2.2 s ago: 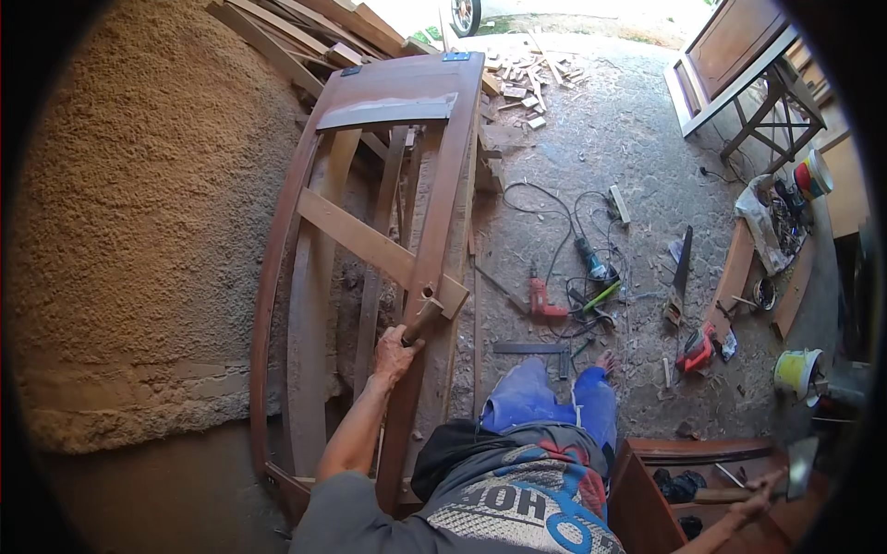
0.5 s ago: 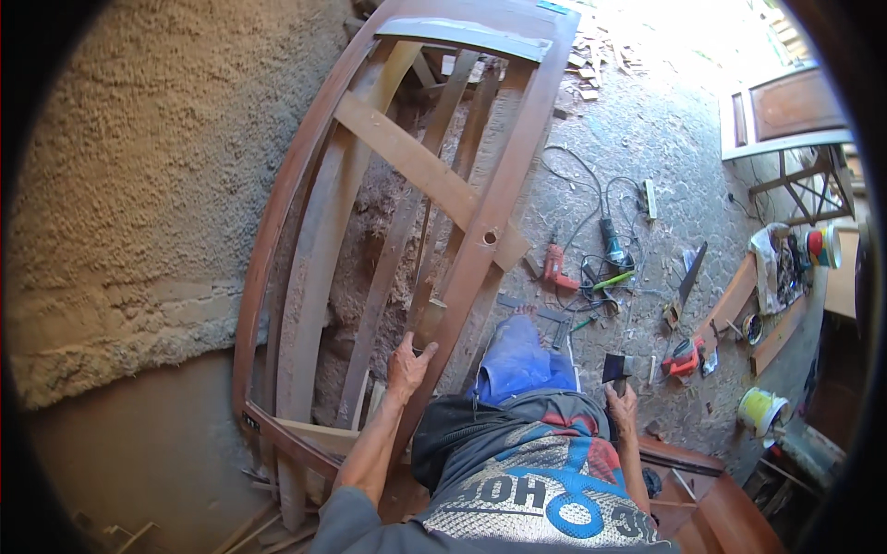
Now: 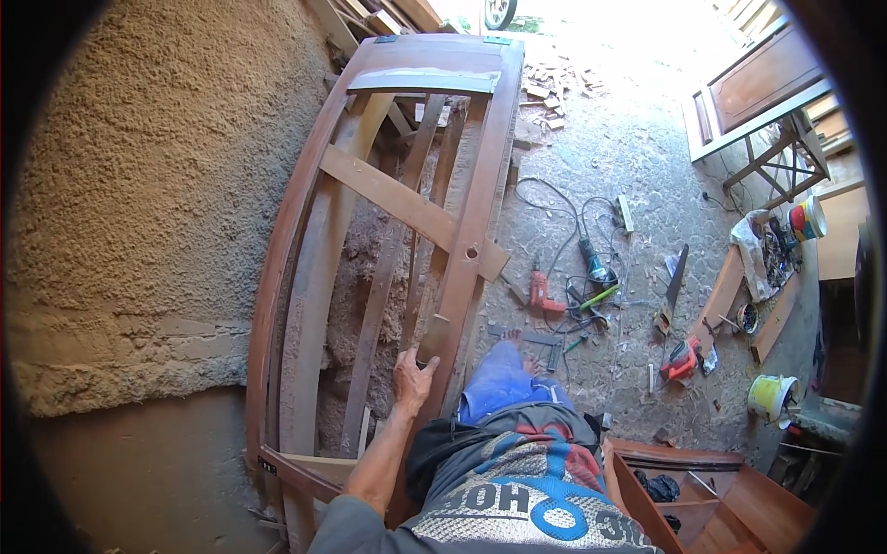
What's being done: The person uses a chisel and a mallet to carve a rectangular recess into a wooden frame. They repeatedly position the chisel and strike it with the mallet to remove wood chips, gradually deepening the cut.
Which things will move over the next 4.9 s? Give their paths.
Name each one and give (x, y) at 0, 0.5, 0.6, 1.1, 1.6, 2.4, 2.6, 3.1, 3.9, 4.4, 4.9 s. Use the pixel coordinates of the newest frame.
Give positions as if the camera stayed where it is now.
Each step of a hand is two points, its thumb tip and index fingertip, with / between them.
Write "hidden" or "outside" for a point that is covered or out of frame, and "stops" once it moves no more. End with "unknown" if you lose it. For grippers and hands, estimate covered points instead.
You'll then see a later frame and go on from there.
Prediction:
wooden-handled chisel: (430, 343) (388, 299) (382, 278) (426, 225) (411, 228) (424, 317) (422, 316) (433, 311) (418, 217) (421, 201) (416, 211)
hatchet-style mallet with metal head and wooden handle: (596, 432) (608, 402) (609, 392) (618, 364) (603, 348) (610, 401) (605, 398) (585, 391) (586, 399) stops
left hand: (438, 359)/(421, 349) (412, 301)/(401, 295) (412, 271)/(396, 261) (451, 211)/(433, 211) (436, 213)/(424, 217) (456, 326)/(450, 305) (454, 320)/(449, 305) (456, 324)/(450, 305) (441, 205)/(429, 207) (450, 187)/(427, 175) (435, 199)/(423, 195)
right hand: (587, 432)/(591, 439) (601, 396)/(602, 405) (600, 390)/(601, 392) (604, 363)/(611, 358) (587, 353)/(595, 348) (598, 392)/(604, 387) (594, 389)/(599, 384) (569, 386)/(577, 381) (566, 397)/(577, 387) stops

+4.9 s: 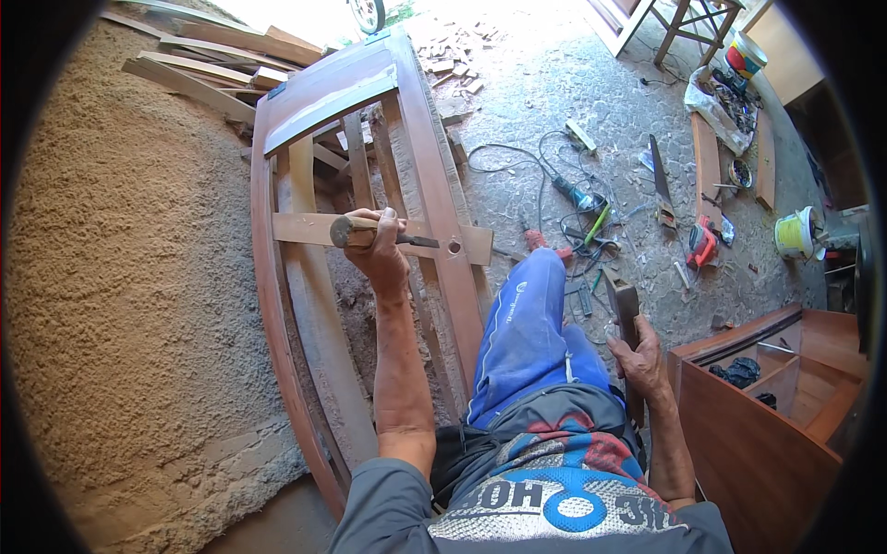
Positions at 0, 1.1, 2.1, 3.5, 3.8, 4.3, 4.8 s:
wooden-handled chisel: (377, 235) (384, 213) (394, 215) (408, 244) (396, 218) (385, 233) (396, 220)
hatchet-style mallet with metal head and wooden handle: (629, 334) (539, 257) (373, 188) (454, 228) (497, 235) stops
left hand: (389, 214)/(375, 216) (397, 192)/(393, 200) (423, 195)/(401, 184) (431, 206)/(419, 205) (406, 197)/(402, 204) (402, 209)/(397, 216) (413, 204)/(404, 205)
right hand: (608, 339)/(616, 328) (535, 286)/(539, 242) (403, 211)/(384, 175) (479, 243)/(465, 220) (510, 255)/(498, 218) stops

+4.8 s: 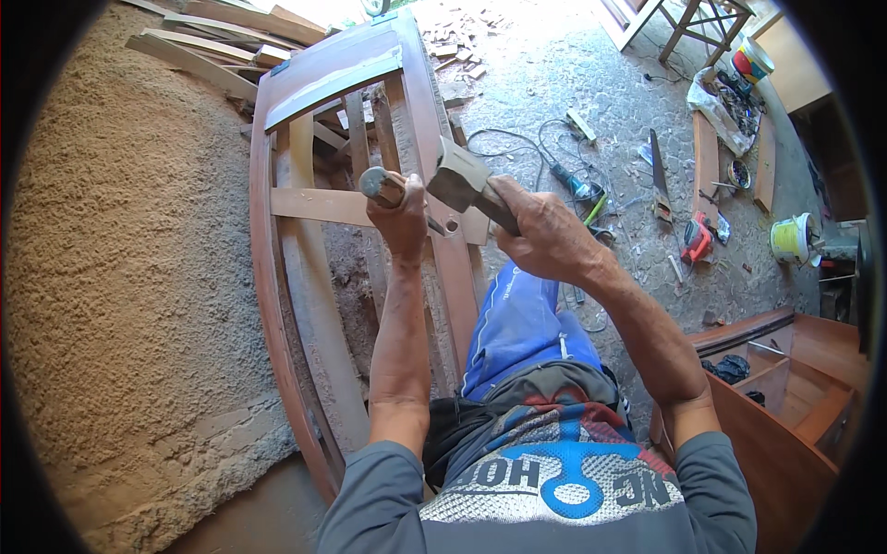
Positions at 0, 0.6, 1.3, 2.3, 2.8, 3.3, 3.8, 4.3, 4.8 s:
wooden-handled chisel: (394, 195) (412, 227) (543, 203) (535, 200) (515, 180) (539, 215) (540, 219) (543, 217) (546, 208)
hatchet-style mallet with metal head and wooden handle: (493, 206) (477, 225) (651, 314) (650, 312) (667, 295) (642, 305) (631, 310) (634, 309) (641, 312)
left hand: (411, 180)/(402, 182) (428, 202)/(413, 199) (570, 202)/(566, 193) (559, 190)/(553, 181) (542, 175)/(536, 165) (583, 223)/(563, 206) (571, 225)/(564, 213) (573, 220)/(566, 208) (573, 201)/(569, 193)
right hand: (501, 227)/(492, 191) (499, 243)/(488, 212) (636, 309)/(643, 291) (635, 307)/(642, 289) (652, 297)/(656, 278) (629, 302)/(633, 285) (617, 303)/(624, 286) (618, 303)/(625, 286) (628, 304)/(635, 286)

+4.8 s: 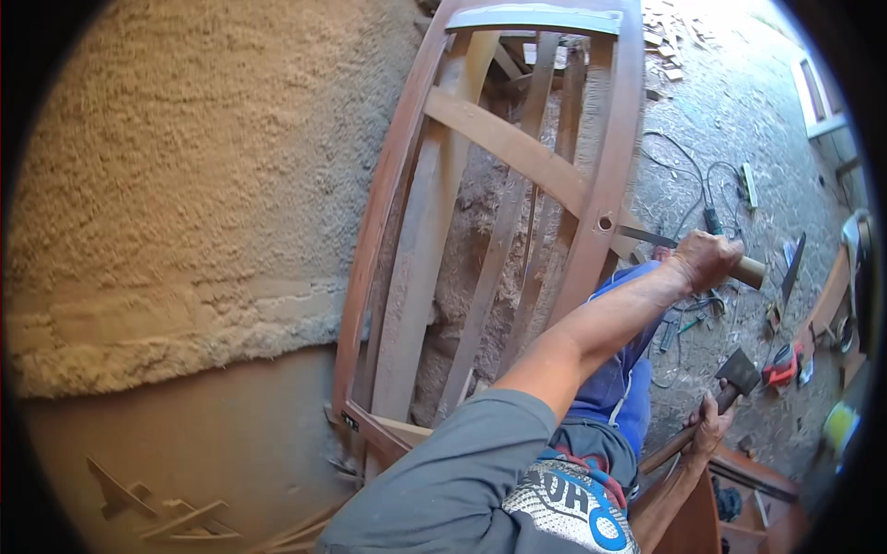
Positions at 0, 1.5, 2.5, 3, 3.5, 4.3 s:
wooden-handled chisel: (700, 255) (690, 251) (690, 240) (688, 242) (691, 226) (686, 247)
hatchet-style mallet with metal head and wooden handle: (715, 407) (772, 335) (745, 355) (739, 356) (774, 308) (752, 340)
left hand: (726, 265)/(728, 255) (710, 275)/(715, 251) (716, 256)/(716, 247) (713, 251)/(715, 242) (716, 223)/(716, 220) (707, 263)/(713, 248)
right hand: (711, 393)/(725, 379) (766, 321)/(776, 309) (734, 341)/(748, 324) (728, 343)/(739, 329) (753, 303)/(765, 280) (737, 329)/(752, 309)

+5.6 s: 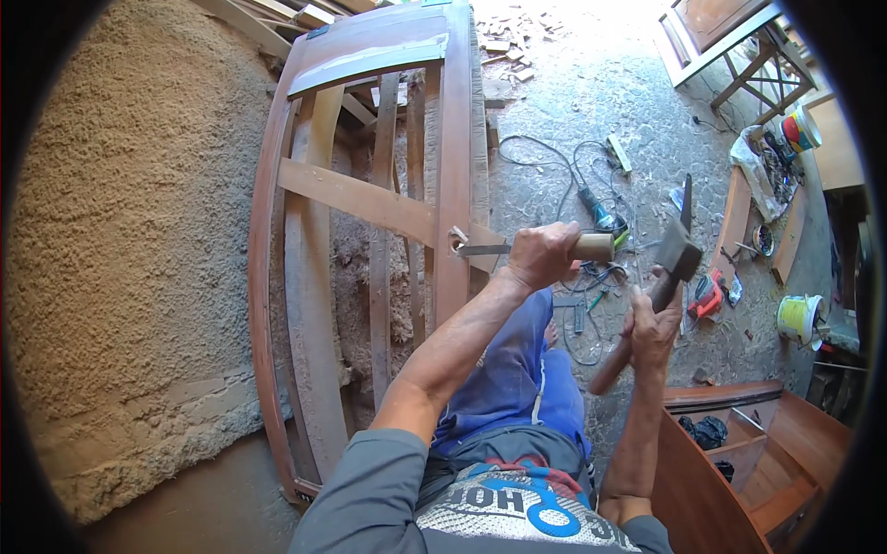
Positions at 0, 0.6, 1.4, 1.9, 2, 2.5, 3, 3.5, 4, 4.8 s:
wooden-handled chisel: (542, 248) (538, 240) (547, 237) (395, 276) (392, 260) (549, 242) (546, 236) (542, 235) (539, 234) (542, 247)
hatchet-style mallet with metal head and wooden handle: (657, 296) (631, 313) (632, 334) (629, 343) (632, 342) (636, 331) (635, 324) (632, 290) (651, 281) (623, 312)
left hand: (576, 258)/(571, 240) (570, 249)/(568, 239) (579, 238)/(575, 230) (417, 278)/(433, 250) (424, 262)/(431, 249) (587, 253)/(574, 235) (575, 236)/(570, 227) (568, 228)/(566, 226) (567, 229)/(565, 226) (574, 262)/(568, 240)
right hand: (631, 294)/(644, 274) (610, 309)/(621, 286) (615, 331)/(626, 309) (614, 339)/(623, 319) (616, 336)/(625, 316) (618, 327)/(628, 306) (617, 320)/(626, 299) (622, 287)/(633, 266) (628, 274)/(636, 258) (606, 309)/(613, 288)

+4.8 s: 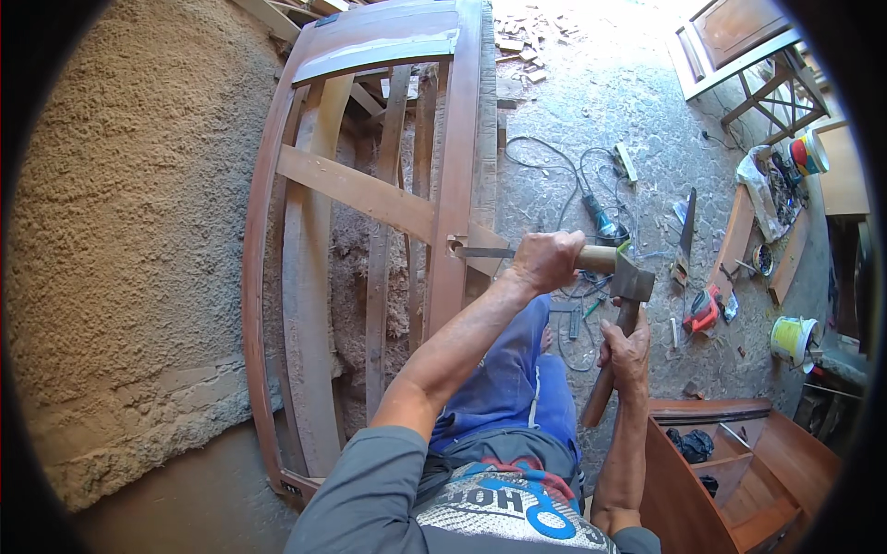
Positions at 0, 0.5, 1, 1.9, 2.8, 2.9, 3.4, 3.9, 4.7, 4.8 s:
wooden-handled chisel: (545, 255) (537, 253) (539, 254) (393, 225) (532, 244) (533, 240) (536, 233) (534, 235) (535, 248) (534, 249)
hatchet-style mallet with metal head and wooden handle: (622, 325) (621, 313) (613, 313) (619, 338) (622, 337) (622, 337) (629, 282) (617, 294) (626, 312) (639, 307)
left hand: (576, 272)/(572, 249) (573, 254)/(567, 246) (569, 267)/(565, 253) (439, 223)/(421, 222) (569, 248)/(561, 238) (567, 239)/(560, 230) (566, 226)/(563, 225) (565, 230)/(562, 226) (573, 255)/(563, 239) (572, 253)/(564, 241)
right hand: (605, 322)/(614, 301) (607, 311)/(615, 290) (599, 312)/(608, 293) (605, 333)/(614, 312) (604, 335)/(615, 314) (605, 334)/(615, 313) (610, 279)/(623, 259) (601, 289)/(611, 267) (611, 306)/(620, 286) (617, 303)/(627, 283)

